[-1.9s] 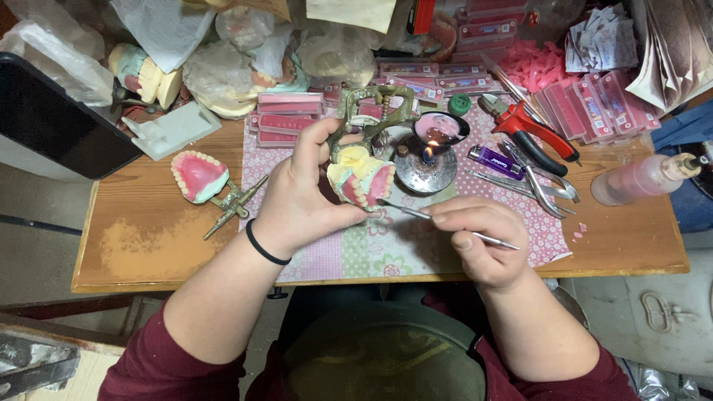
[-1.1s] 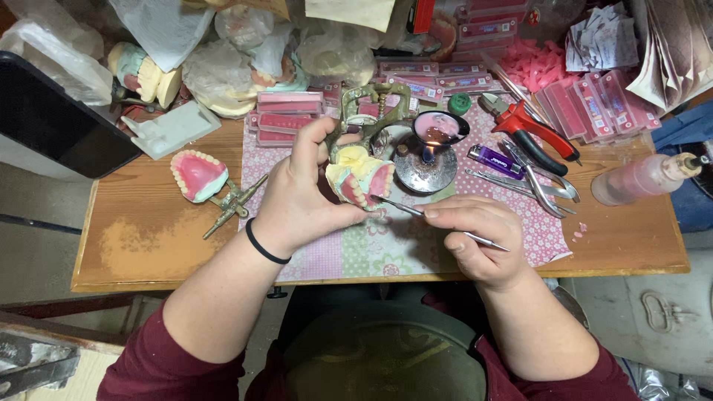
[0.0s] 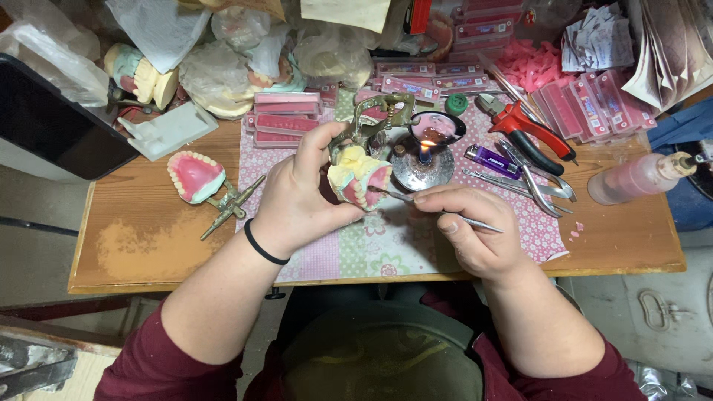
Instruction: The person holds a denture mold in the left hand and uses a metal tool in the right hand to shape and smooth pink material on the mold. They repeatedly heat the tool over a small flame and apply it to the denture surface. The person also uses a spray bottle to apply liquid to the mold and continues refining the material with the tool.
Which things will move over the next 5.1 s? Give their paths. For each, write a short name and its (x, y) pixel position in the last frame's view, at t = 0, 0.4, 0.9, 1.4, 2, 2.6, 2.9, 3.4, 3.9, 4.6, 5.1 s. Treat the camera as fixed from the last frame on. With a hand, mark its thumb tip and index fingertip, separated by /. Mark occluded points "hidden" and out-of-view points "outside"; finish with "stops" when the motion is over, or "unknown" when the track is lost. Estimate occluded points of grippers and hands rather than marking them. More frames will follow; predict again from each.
denture mold on brass articulator: (360, 168) (360, 167) (359, 167) (354, 163) (339, 164) (343, 166) (347, 168) (352, 174) stops
thin metal wax spatula: (435, 208) (434, 208) (427, 205) (496, 168) (493, 166) (492, 168) (497, 180) (423, 207) (420, 211) (425, 211) (419, 224)
left hand: (360, 209)/(339, 130) (359, 208)/(342, 129) (354, 208)/(342, 127) (358, 206)/(339, 118) (349, 206)/(311, 125) (351, 209)/(316, 127) (352, 211)/(327, 131) (352, 213)/(342, 132) (354, 215)/(342, 132) (351, 217)/(338, 132) (354, 215)/(328, 139)
right hand: (444, 219)/(421, 207) (438, 214)/(416, 207) (427, 210)/(411, 203) (512, 155)/(488, 162) (503, 155)/(481, 157) (503, 156)/(481, 157) (489, 169)/(467, 164) (414, 210)/(404, 202) (410, 212)/(399, 208) (417, 215)/(403, 207) (412, 232)/(394, 219)

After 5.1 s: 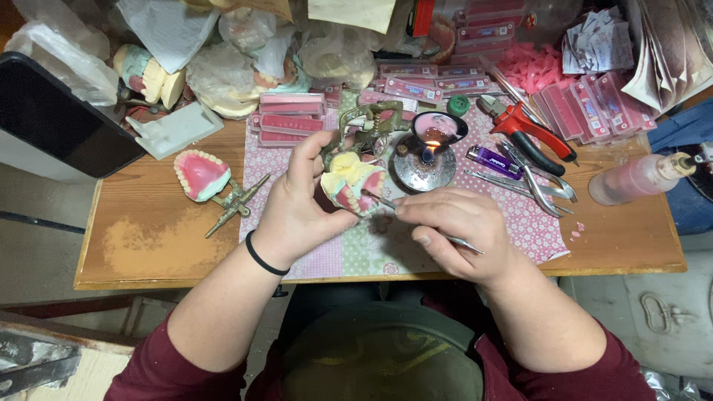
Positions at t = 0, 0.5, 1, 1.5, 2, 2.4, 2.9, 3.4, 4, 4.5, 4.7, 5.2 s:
thin metal wax spatula: (422, 222) (425, 217) (518, 170) (510, 152) (443, 205) (431, 207) (430, 209) (426, 216) (425, 213) (430, 217) (427, 224) (431, 227)
left hand: (357, 214)/(334, 139) (362, 212)/(333, 142) (362, 207)/(328, 142) (360, 202)/(321, 133) (365, 205)/(336, 156) (359, 204)/(343, 162) (360, 202)/(350, 156) (356, 203)/(341, 169) (358, 203)/(339, 174) (355, 202)/(332, 161) (356, 200)/(331, 161) (353, 204)/(322, 155)
right hand: (416, 229)/(397, 217) (424, 222)/(404, 211) (527, 158)/(493, 157) (520, 141)/(502, 143) (448, 205)/(431, 202) (429, 213)/(415, 204) (429, 217)/(415, 206) (426, 228)/(411, 209) (426, 223)/(409, 206) (432, 226)/(414, 213) (427, 234)/(408, 219) (432, 239)/(410, 223)

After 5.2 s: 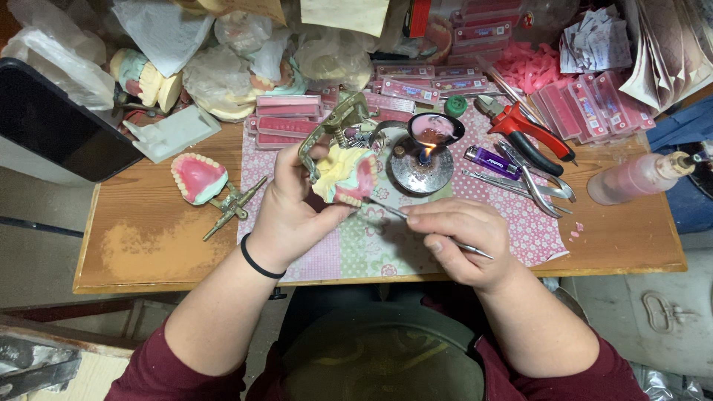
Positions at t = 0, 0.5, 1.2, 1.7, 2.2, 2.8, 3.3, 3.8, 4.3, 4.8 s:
thin metal wax spatula: (428, 227) (500, 154) (433, 216) (429, 219) (432, 217) (436, 213) (421, 228) (423, 228) (500, 156) (459, 205)
left hand: (350, 205)/(318, 156) (352, 202)/(306, 144) (354, 207)/(311, 145) (352, 207)/(310, 146) (353, 208)/(310, 145) (352, 207)/(310, 136) (351, 210)/(310, 149) (352, 210)/(305, 155) (351, 205)/(312, 158) (361, 210)/(323, 166)
right hand: (428, 239)/(407, 224) (511, 147)/(497, 145) (438, 228)/(422, 214) (429, 230)/(416, 217) (433, 228)/(419, 215) (438, 225)/(423, 212) (423, 245)/(404, 220) (425, 244)/(404, 223) (515, 150)/(495, 147) (471, 214)/(451, 203)

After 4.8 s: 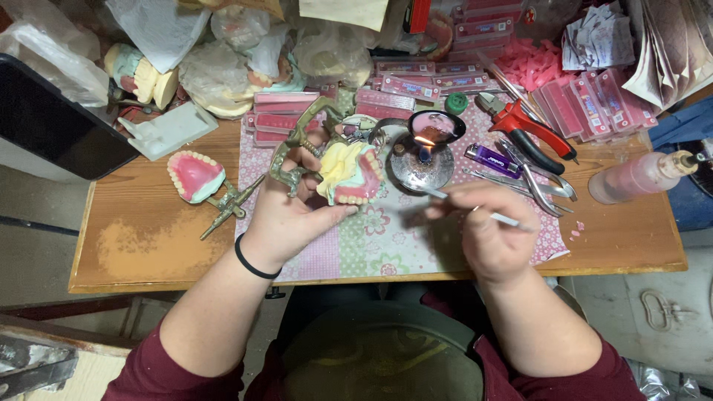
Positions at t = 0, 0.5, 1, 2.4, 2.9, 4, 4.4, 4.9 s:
thin metal wax spatula: (461, 204) (434, 221) (495, 178) (433, 209) (426, 215) (436, 208) (439, 211) (430, 215)
left hand: (362, 209)/(323, 164) (354, 207)/(311, 170) (358, 209)/(315, 177) (361, 214)/(316, 122) (362, 210)/(323, 130) (362, 213)/(323, 148) (362, 212)/(323, 159) (362, 210)/(320, 172)
right hand: (473, 214)/(452, 202) (437, 236)/(420, 220) (504, 183)/(484, 167) (437, 221)/(421, 208) (431, 230)/(412, 208) (440, 222)/(423, 207) (441, 223)/(425, 210) (430, 227)/(414, 213)

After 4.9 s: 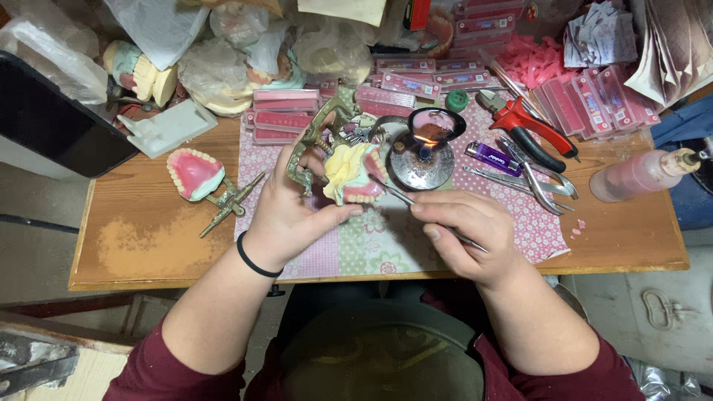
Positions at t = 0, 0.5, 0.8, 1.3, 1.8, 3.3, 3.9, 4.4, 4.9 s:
denture mold on brass articulator: (344, 166) (345, 165) (343, 165) (335, 156) (334, 155) (331, 151) stops
thin metal wax spatula: (429, 214) (429, 212) (458, 205) (523, 165) (482, 164) (518, 194) stops
left hand: (361, 209)/(319, 170) (356, 209)/(316, 171) (358, 211)/(318, 172) (351, 200)/(306, 171) (351, 200)/(304, 167) (353, 195)/(301, 150) stops
right hand: (429, 226)/(413, 212) (424, 224)/(408, 207) (451, 215)/(439, 197) (523, 167)/(515, 162) (497, 148)/(483, 162) (542, 187)/(520, 190) stops

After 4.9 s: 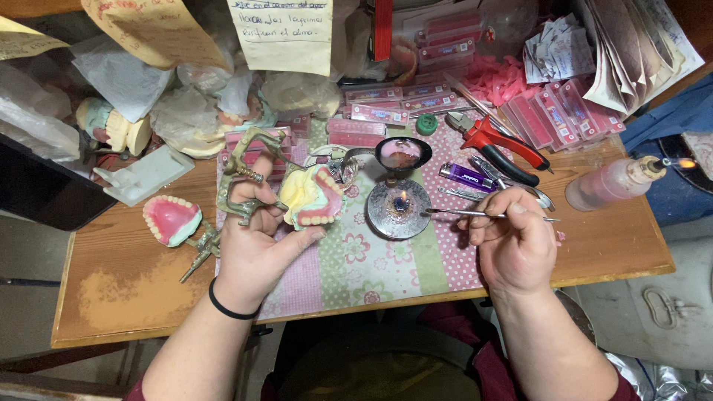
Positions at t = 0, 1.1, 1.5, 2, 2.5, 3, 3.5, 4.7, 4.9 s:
denture mold on brass articulator: (299, 190) (301, 193) (303, 193) (306, 192) (309, 193) (311, 196) stops
thin metal wax spatula: (491, 215) (491, 214) (491, 213) (473, 174) (492, 190) (418, 237) (418, 243) (469, 203) (465, 204)
left hand: (322, 234)/(272, 197) (319, 236)/(272, 193) (320, 237)/(273, 196) (324, 238)/(278, 200) (325, 239)/(279, 203) (324, 238)/(279, 206) (324, 236)/(278, 208) stops
right hand: (512, 209)/(493, 212) (514, 208)/(494, 212) (514, 208)/(494, 210) (486, 169)/(472, 167) (507, 184)/(485, 182) (430, 249)/(414, 238) (427, 255)/(413, 243) (485, 195)/(474, 199) (478, 196)/(469, 200)

